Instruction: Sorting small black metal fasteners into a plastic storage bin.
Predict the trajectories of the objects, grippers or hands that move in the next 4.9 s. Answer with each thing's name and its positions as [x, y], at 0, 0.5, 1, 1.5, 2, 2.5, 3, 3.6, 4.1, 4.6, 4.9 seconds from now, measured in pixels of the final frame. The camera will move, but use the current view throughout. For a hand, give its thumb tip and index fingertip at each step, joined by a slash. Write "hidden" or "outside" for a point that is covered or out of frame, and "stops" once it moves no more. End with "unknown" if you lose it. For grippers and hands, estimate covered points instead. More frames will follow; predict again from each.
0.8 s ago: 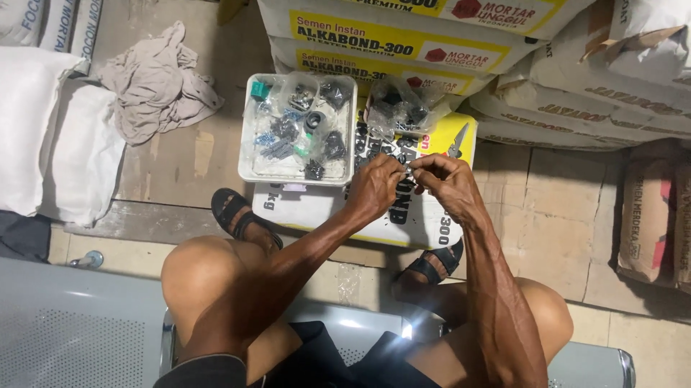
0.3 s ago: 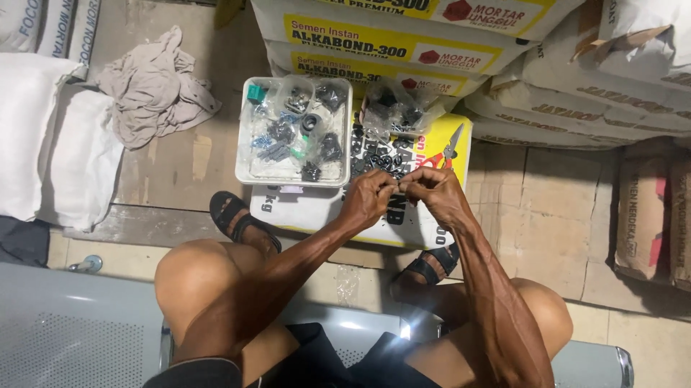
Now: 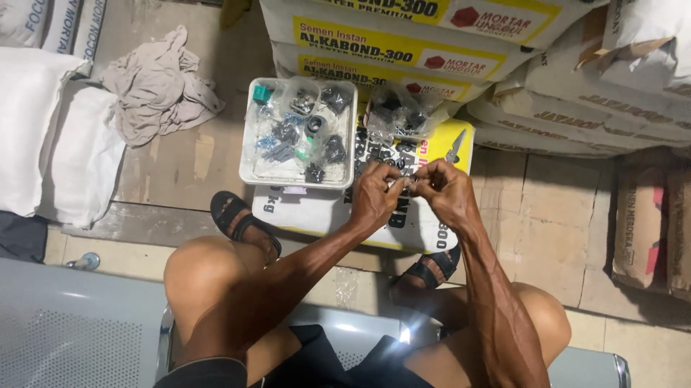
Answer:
small black metal fastener: [408, 180] [409, 193] [373, 195] hidden hidden hidden hidden hidden hidden hidden hidden
small black metal fastener: hidden hidden hidden hidden [388, 174] [396, 173] [409, 178] [401, 186] [405, 188] [388, 182] hidden
left hand: [405, 181]/[398, 179] [401, 190]/[402, 194] [378, 197]/[380, 196] [365, 204]/[366, 202] [366, 203]/[370, 203] [373, 193]/[374, 191] [395, 181]/[400, 182] [394, 186]/[396, 189] [398, 183]/[402, 183] [394, 196]/[394, 200] [389, 202]/[396, 193]
right hand: [411, 187]/[412, 173] [416, 202]/[416, 197] [420, 189]/[424, 182] [376, 193]/[378, 192] [391, 181]/[392, 179] [399, 178]/[396, 173] [415, 180]/[412, 172] [401, 192]/[402, 189] [404, 196]/[406, 189] [415, 220]/[416, 211] [413, 185]/[411, 181]

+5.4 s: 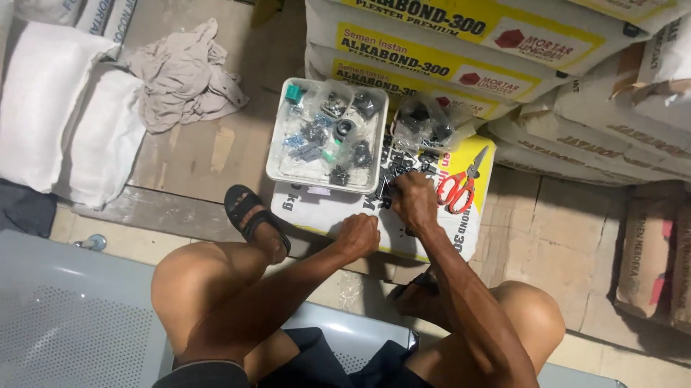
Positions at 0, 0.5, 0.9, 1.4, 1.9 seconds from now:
small black metal fastener: hidden [414, 191] [442, 186] [430, 193] [438, 196]
left hand: [375, 229]/[370, 232] [392, 221]/[389, 219] [422, 196]/[427, 199] [420, 192]/[423, 199] [427, 196]/[431, 204]
right hand: [395, 188]/[393, 187] [415, 197]/[414, 191] [445, 192]/[443, 183] [439, 199]/[435, 194] [442, 204]/[441, 198]

